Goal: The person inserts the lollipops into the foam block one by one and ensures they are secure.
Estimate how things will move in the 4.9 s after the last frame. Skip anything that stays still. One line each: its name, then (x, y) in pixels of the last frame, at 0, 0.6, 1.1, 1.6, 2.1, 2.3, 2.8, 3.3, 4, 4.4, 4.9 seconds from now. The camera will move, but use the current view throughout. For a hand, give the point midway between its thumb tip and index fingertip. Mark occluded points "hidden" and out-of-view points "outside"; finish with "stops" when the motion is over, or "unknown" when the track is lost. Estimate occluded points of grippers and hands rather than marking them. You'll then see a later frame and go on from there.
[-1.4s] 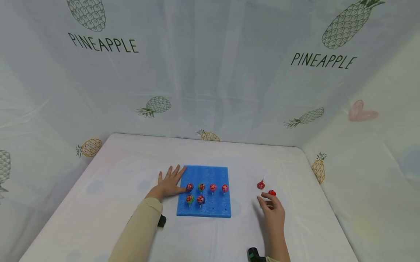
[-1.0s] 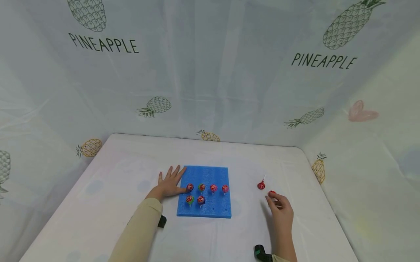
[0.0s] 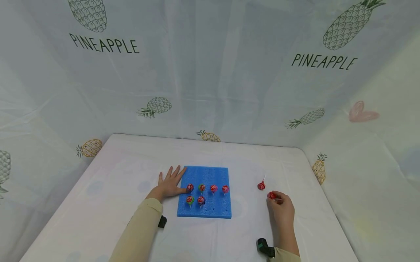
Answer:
red wrapped lollipop: (271, 196) (268, 196) (258, 196) (247, 195) (235, 195) (232, 195) (224, 199) (221, 202) (216, 203) stops
right hand: (274, 198) (270, 199) (258, 199) (249, 195) (237, 195) (233, 194) (227, 198) (222, 202) (218, 203) stops

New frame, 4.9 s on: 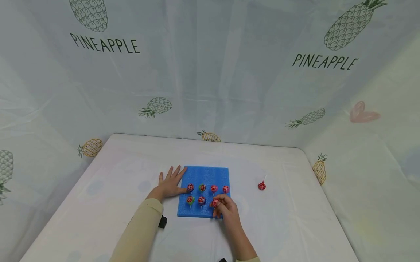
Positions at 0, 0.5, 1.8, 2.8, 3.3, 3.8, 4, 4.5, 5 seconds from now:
red wrapped lollipop: (262, 186) (262, 186) (262, 186) (261, 187) (261, 187) (260, 186) (260, 187) (255, 190) (248, 195)
right hand: (216, 203) (215, 203) (233, 200) (263, 191) (261, 190) (260, 191) (261, 191) (255, 194) (248, 199)

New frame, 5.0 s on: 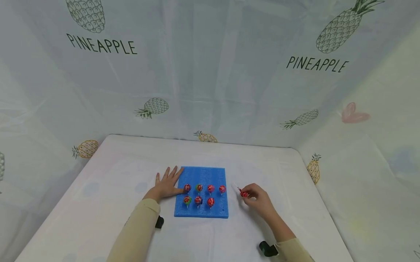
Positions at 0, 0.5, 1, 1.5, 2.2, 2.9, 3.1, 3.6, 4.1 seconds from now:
red wrapped lollipop: (244, 194) (239, 197) (238, 200) (237, 205) (238, 209) (232, 203) (229, 202) (224, 203) (224, 202)
right hand: (244, 198) (240, 201) (238, 204) (237, 209) (238, 213) (230, 207) (228, 206) (224, 206) (223, 205)

